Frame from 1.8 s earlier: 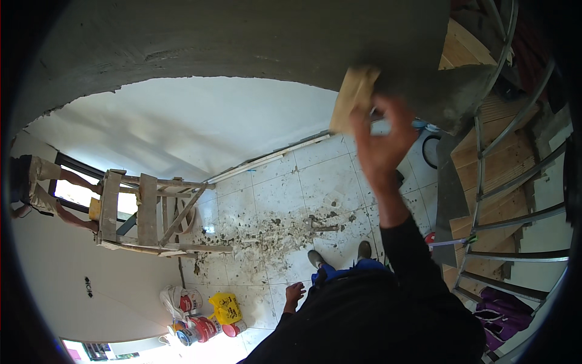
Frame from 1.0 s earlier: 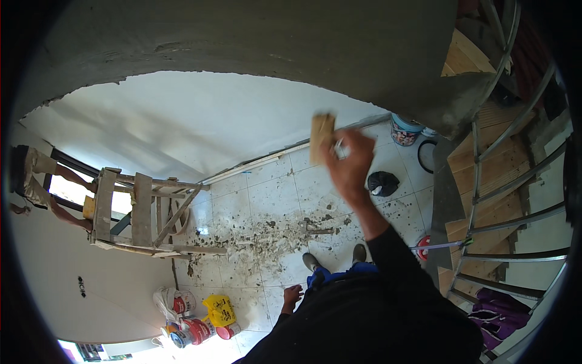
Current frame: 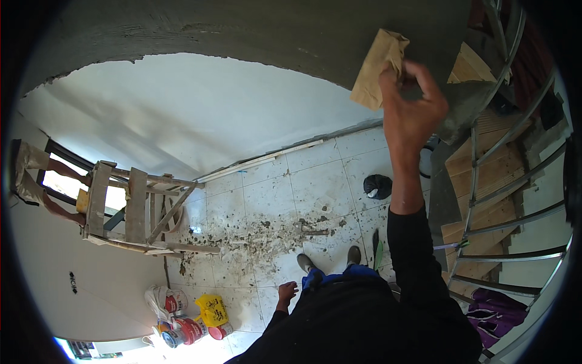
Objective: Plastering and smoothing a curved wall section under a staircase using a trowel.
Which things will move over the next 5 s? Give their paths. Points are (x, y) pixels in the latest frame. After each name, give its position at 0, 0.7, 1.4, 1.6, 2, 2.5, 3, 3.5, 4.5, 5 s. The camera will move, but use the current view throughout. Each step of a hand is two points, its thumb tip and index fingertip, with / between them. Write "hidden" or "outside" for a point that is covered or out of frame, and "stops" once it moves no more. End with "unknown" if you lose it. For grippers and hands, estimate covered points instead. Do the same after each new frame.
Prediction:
folded brown paper: (378, 68) (308, 145) (377, 54) (402, 76) (401, 101) (419, 112) (376, 91) (430, 131) (403, 178) (435, 114)
left hand: (295, 282)/(296, 282) (296, 288)/(296, 286) (301, 252)/(301, 251) (310, 249)/(310, 248) (295, 261)/(296, 261) (291, 266)/(292, 267) (296, 254)/(297, 254) (288, 279)/(290, 280) (300, 265)/(301, 266) (282, 269)/(283, 270)
right hand: (386, 72)/(396, 67) (314, 150)/(321, 150) (390, 69)/(395, 58) (408, 87)/(414, 78) (406, 112)/(413, 101) (416, 118)/(426, 117) (377, 105)/(390, 99) (431, 137)/(438, 134) (407, 181)/(411, 179) (439, 121)/(444, 114)

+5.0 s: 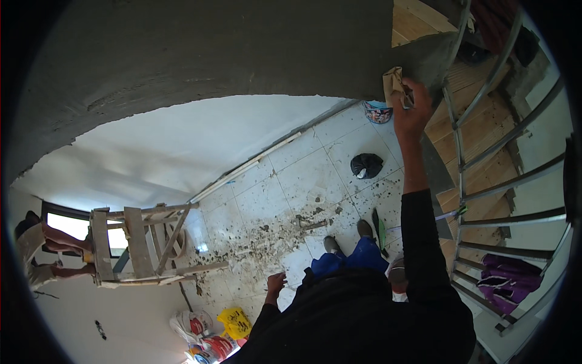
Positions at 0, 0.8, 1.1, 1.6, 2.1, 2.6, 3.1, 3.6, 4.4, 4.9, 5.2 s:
folded brown paper: (393, 86) (364, 92) (361, 96) (371, 96) (368, 104) (352, 105) (350, 99) (373, 97) (347, 102) (372, 96) (360, 97)
left hand: (284, 273)/(286, 273) (318, 272)/(320, 272) (321, 276)/(323, 275) (314, 270)/(316, 270) (315, 269)/(317, 269) (311, 276)/(312, 276) (310, 274)/(311, 274) (311, 270)/(313, 271) (312, 272)/(313, 273) (311, 279)/(312, 280) (312, 274)/(313, 274)
right hand: (399, 92)/(403, 83) (369, 99)/(373, 88) (361, 104)/(366, 95) (365, 100)/(375, 89) (366, 103)/(375, 95) (359, 106)/(366, 98) (347, 107)/(360, 97) (367, 105)/(377, 94) (348, 112)/(358, 99) (371, 101)/(379, 93) (355, 107)/(367, 95)

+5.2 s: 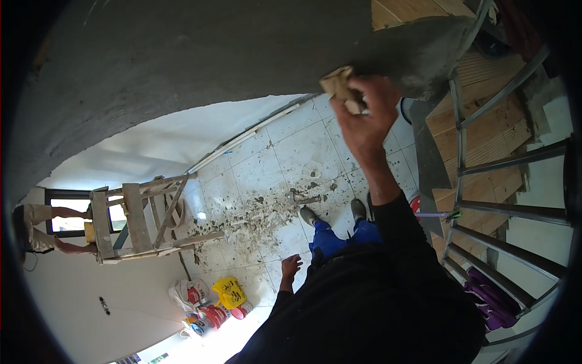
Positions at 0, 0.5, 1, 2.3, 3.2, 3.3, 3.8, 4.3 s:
folded brown paper: (340, 86) (354, 85) (342, 88) (329, 87) (353, 75) (304, 82) (309, 54) (296, 99)
left hand: (298, 255)/(300, 254) (308, 262)/(311, 261) (308, 256)/(311, 256) (307, 261)/(309, 260) (300, 257)/(302, 256) (299, 258)/(301, 258) (302, 257)/(304, 257) (307, 255)/(310, 255)
right hand: (335, 98)/(348, 86) (342, 95)/(353, 81) (347, 96)/(347, 84) (337, 100)/(338, 86) (340, 86)/(355, 74) (314, 95)/(321, 85) (324, 64)/(342, 49) (303, 105)/(301, 94)

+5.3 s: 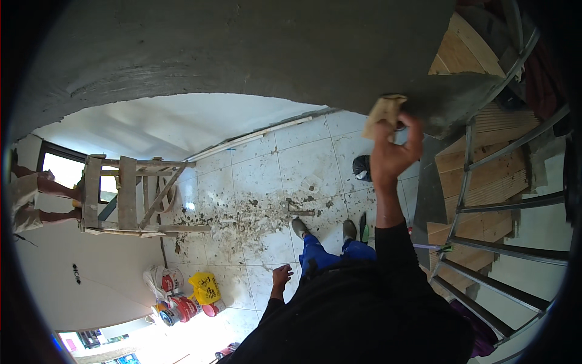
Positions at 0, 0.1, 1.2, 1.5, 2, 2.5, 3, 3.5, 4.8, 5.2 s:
folded brown paper: (384, 114) (379, 98) (381, 181) (394, 208) (403, 210) (395, 208) (391, 212) (397, 217) (382, 214) (353, 219)
left hand: (289, 265)/(291, 265) (290, 265)/(292, 265) (336, 175)/(314, 159) (369, 96)/(323, 97) (400, 110)/(351, 91) (375, 77)/(328, 74) (412, 113)/(357, 98) (423, 116)/(378, 99) (382, 140)/(329, 119) (345, 213)/(350, 207)
right hand: (377, 119)/(392, 112) (374, 109)/(391, 99) (381, 188)/(389, 181) (396, 212)/(401, 203) (407, 211)/(411, 203) (398, 207)/(403, 199) (394, 210)/(399, 204) (400, 215)/(405, 209) (385, 209)/(388, 204) (357, 214)/(360, 208)

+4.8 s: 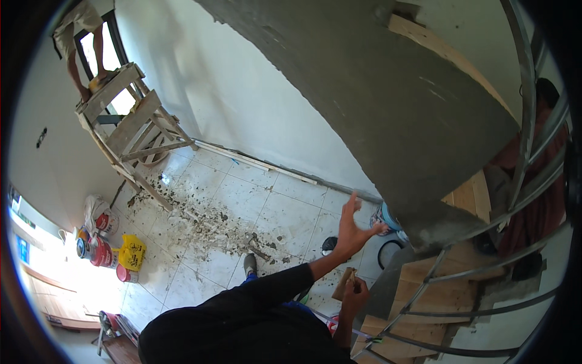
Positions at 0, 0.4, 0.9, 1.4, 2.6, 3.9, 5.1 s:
folded brown paper: (345, 284) (322, 276) (260, 253) (258, 269) (253, 257) outside hidden
left hand: (384, 227)/(356, 193) (319, 267)/(323, 266) (259, 244)/(264, 245) (208, 137)/(195, 106) outside (227, 220)/(221, 206) (215, 210)/(215, 208)
right hand: (350, 281)/(353, 279) (328, 273)/(332, 270) (262, 256)/(268, 250) (262, 267)/(266, 267) (259, 253)/(265, 254) outside unknown

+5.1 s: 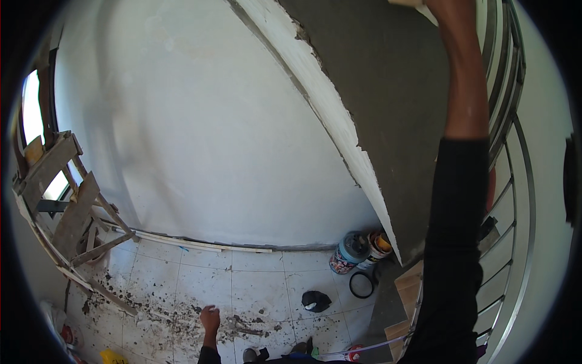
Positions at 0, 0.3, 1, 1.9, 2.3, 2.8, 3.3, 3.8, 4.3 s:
folded brown paper: (409, 4) (401, 167) (368, 249) (387, 61) outside (329, 26) (492, 107) (454, 100) outside
left hand: (219, 309)/(216, 306) (251, 230)/(254, 212) (374, 88)/(390, 58) (232, 344)/(218, 338) (206, 359)/outside (197, 314)/(190, 310) (175, 345)/(172, 346) (215, 341)/(211, 339) (181, 309)/(177, 305)
right hand: outside (411, 162)/(418, 158) (375, 246)/(377, 244) (391, 43)/(402, 42) outside outside (504, 101)/(502, 103) (463, 101)/(463, 105) outside

